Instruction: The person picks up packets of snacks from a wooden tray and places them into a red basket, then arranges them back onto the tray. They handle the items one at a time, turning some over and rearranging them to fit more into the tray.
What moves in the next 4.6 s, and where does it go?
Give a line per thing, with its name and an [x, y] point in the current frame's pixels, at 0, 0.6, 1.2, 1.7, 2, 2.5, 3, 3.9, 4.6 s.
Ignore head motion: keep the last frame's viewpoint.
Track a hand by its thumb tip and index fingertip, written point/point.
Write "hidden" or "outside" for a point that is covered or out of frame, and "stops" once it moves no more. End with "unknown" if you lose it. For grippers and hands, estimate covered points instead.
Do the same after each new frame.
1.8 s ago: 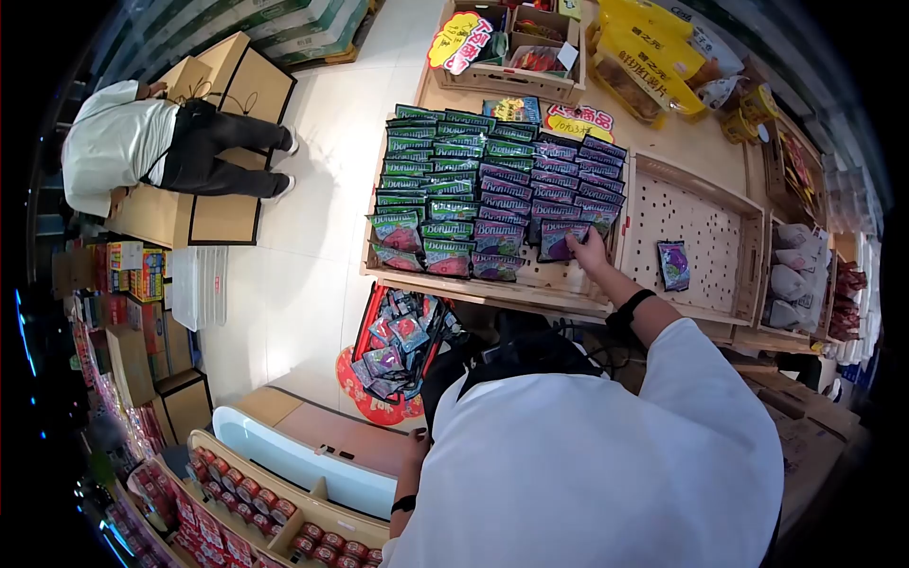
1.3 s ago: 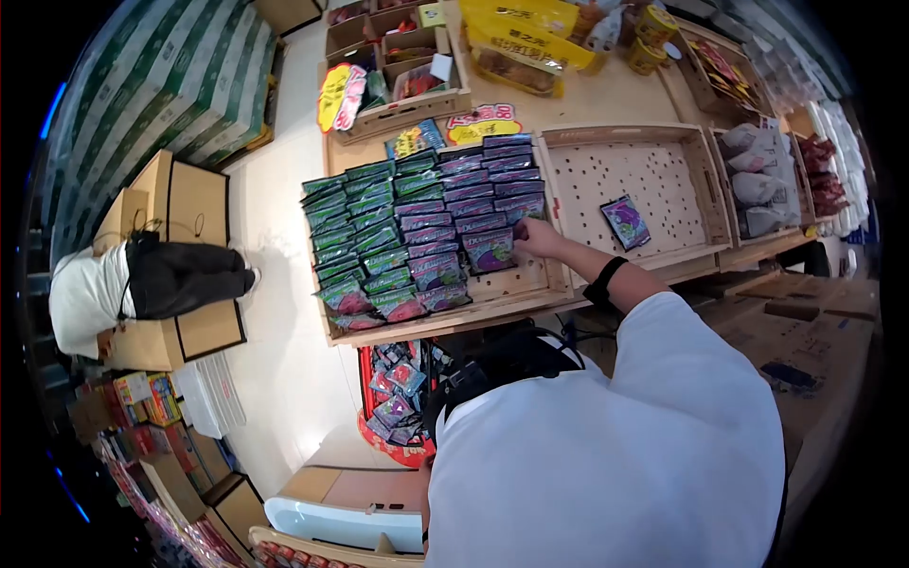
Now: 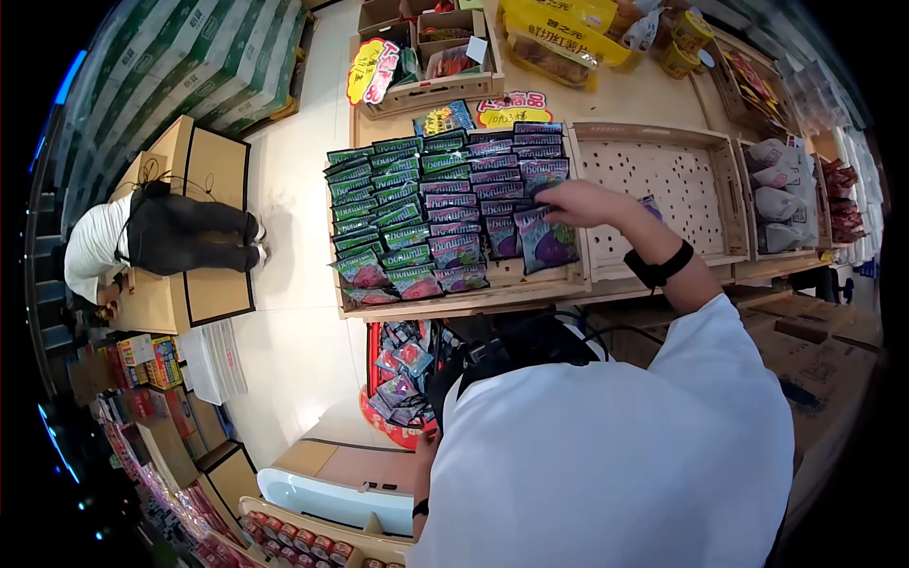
purple grape snack packet: [545, 240] [515, 261] [504, 259] [507, 249] [503, 249] [503, 249] [503, 249] [503, 249] [493, 255]
purple grape snack packet: [544, 176] [544, 176] [544, 176] [544, 176] [544, 176] [539, 182] [549, 158] [498, 277] [510, 284]
right hand: [550, 219]/[547, 205] [535, 205]/[537, 200] [526, 244]/[529, 249] [490, 280]/[487, 261] [509, 265]/[502, 256] [543, 185]/[539, 153] [563, 152]/[567, 121] [506, 283]/[497, 256] [500, 274]/[486, 231]

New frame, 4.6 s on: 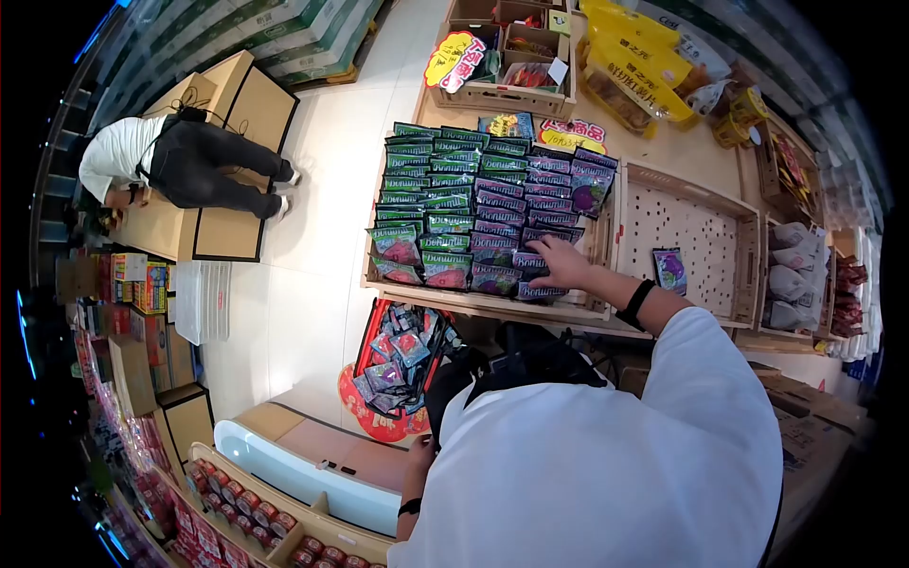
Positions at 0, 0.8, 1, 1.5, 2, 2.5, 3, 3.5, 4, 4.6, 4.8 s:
purple grape snack packet: [669, 271] [669, 271] [669, 271] [669, 271] [672, 267] [673, 218] [622, 217] [602, 179] [594, 192] hidden hidden
left hand: [434, 432]/[430, 433] [429, 418]/[425, 418] [429, 423]/[426, 426] [440, 444]/[440, 449] [434, 452]/[431, 452] [433, 425]/[428, 424] [436, 435]/[431, 435] [439, 437]/[435, 437] [433, 432]/[429, 433] [396, 416]/[387, 418] [380, 392]/[365, 408]
right hand: [534, 282]/[530, 239] [542, 259]/[543, 244] [574, 183]/[580, 186] [653, 235]/[672, 224] [659, 265]/[683, 256] [688, 203]/[675, 200] [629, 217]/[616, 183] [619, 172]/[612, 175] [608, 171]/[617, 173] [644, 255]/[650, 263] [655, 316]/[663, 304]

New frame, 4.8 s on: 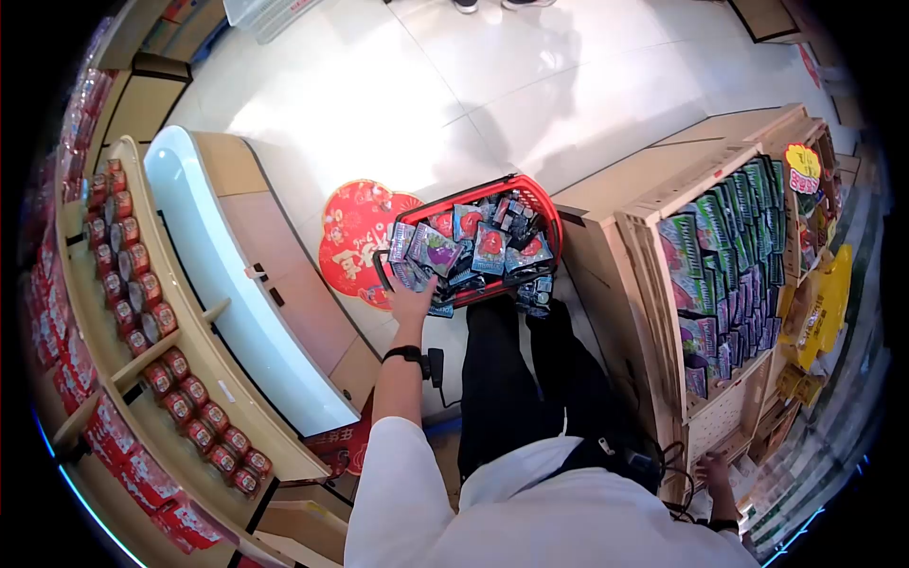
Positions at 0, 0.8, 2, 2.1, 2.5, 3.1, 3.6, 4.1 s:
purple grape snack packet: hidden hidden hidden hidden hidden [654, 440] [776, 455] [770, 390]
purple grape snack packet: hidden hidden hidden hidden hidden [617, 431] [742, 414] [683, 388]
purple grape snack packet: hidden hidden hidden hidden hidden [600, 430] [733, 419] [671, 384]
left hand: [436, 278]/[390, 273] [427, 285]/[420, 281] [439, 278]/[431, 284] [442, 278]/[434, 284] [455, 292]/[447, 299] [591, 457]/[579, 456] [706, 446]/[722, 434] [671, 397]/[669, 384]
right hand: [704, 454]/[708, 449] [691, 457]/[691, 458] [689, 443]/[690, 442] [691, 442]/[692, 439] [726, 425]/[725, 423] [739, 444]/[752, 419] [786, 433]/[789, 423] [774, 396]/[773, 390]

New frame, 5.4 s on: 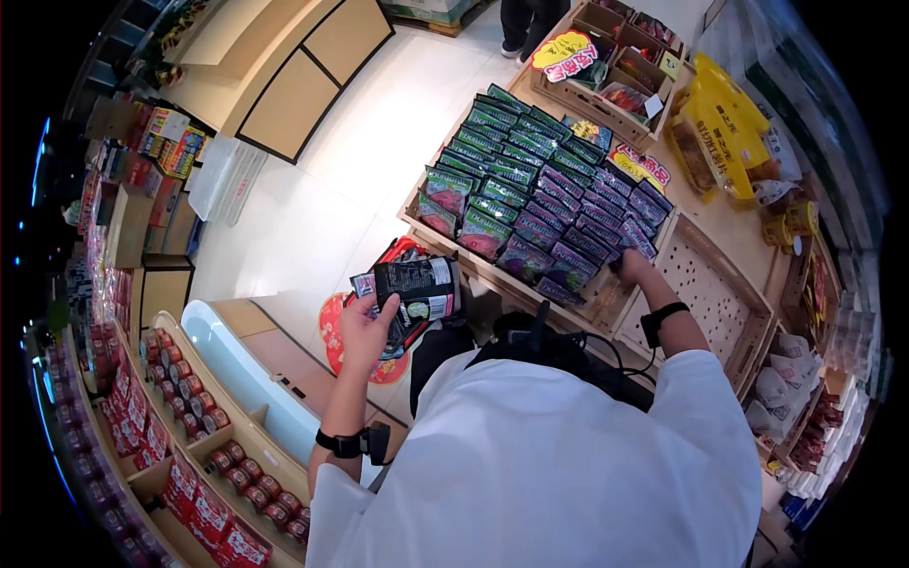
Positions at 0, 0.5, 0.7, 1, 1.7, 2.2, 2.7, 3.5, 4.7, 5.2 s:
purple grape snack packet: [419, 288] [530, 260] [603, 251] [642, 257] [629, 263] [645, 263] [633, 248] [630, 246] [660, 257] hidden
purple grape snack packet: [369, 285] [498, 284] [515, 267] [475, 288] [457, 295] [455, 293] [448, 290] [448, 283] [569, 278] [630, 265]
left hand: [395, 296]/[395, 293] [501, 262]/[507, 261] [503, 257]/[509, 254] [466, 276]/[471, 272] [448, 285]/[454, 281] [446, 283]/[452, 278] [437, 282]/[443, 278] [439, 274]/[446, 272] [565, 296]/[565, 282] [453, 320]/[447, 307]
right hand: [617, 265]/[623, 257] [545, 297]/[543, 234] [602, 265]/[604, 236] [647, 265]/[652, 255] [627, 258]/[641, 248] [646, 254]/[643, 251] [628, 239]/[622, 235] [620, 274]/[626, 253] [586, 288]/[581, 252] [634, 273]/[636, 268]

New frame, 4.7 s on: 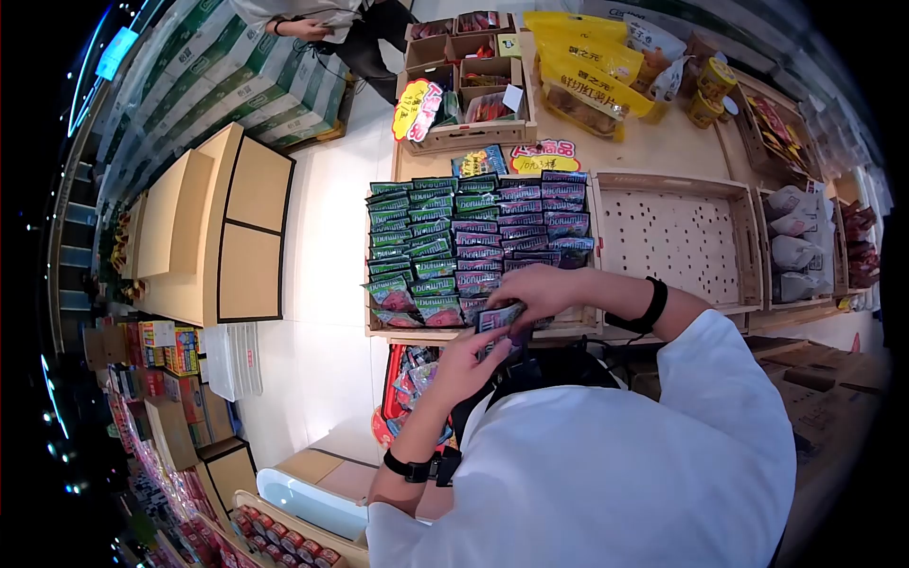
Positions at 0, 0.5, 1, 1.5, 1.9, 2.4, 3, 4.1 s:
purple grape snack packet: [500, 324] [576, 256] [572, 260] [570, 261] [566, 269] hidden hidden hidden
purple grape snack packet: hidden [427, 379] [429, 377] [429, 377] [429, 377] [430, 374] [467, 370] [571, 266]
left hand: [500, 343]/[498, 329] [446, 397]/[439, 389] [466, 458]/[462, 460] [461, 463]/[456, 463] [439, 441]/[434, 440] [425, 381]/[417, 383] [455, 387]/[453, 379] [455, 402]/[448, 394]
right hand: [517, 324]/[496, 297] [582, 262]/[583, 255] [573, 264]/[584, 237] [573, 268]/[567, 247] [591, 303]/[590, 284] [601, 374]/[608, 365] [475, 381]/[458, 351] [584, 266]/[591, 242]

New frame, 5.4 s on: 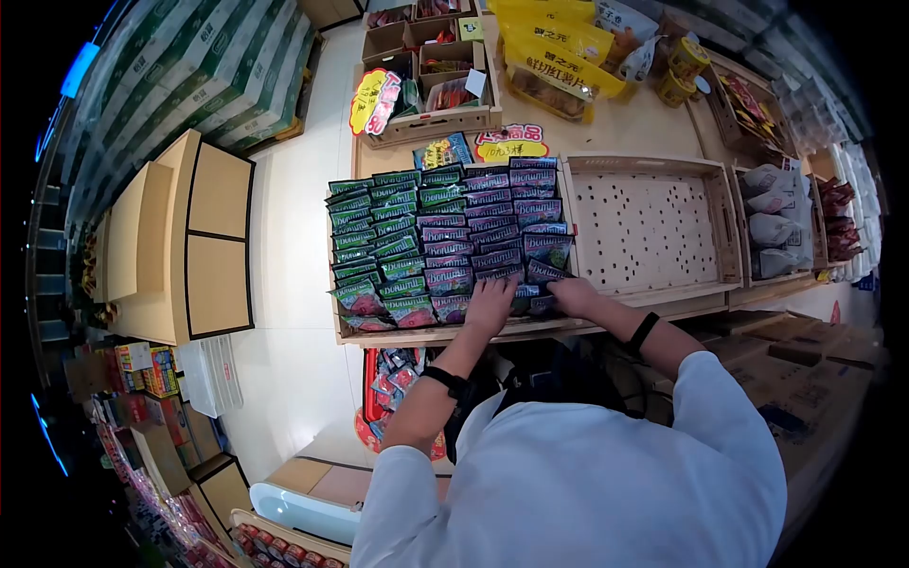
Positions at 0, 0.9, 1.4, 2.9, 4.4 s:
left hand: [510, 304]/[513, 274] [489, 315]/[482, 286] [424, 435]/[411, 426] [434, 409]/[424, 405] [417, 411]/[423, 417]
right hand: [557, 302]/[553, 288] [541, 262]/[541, 244] [531, 235]/[536, 233] [460, 382]/[462, 367] [418, 351]/[426, 345]

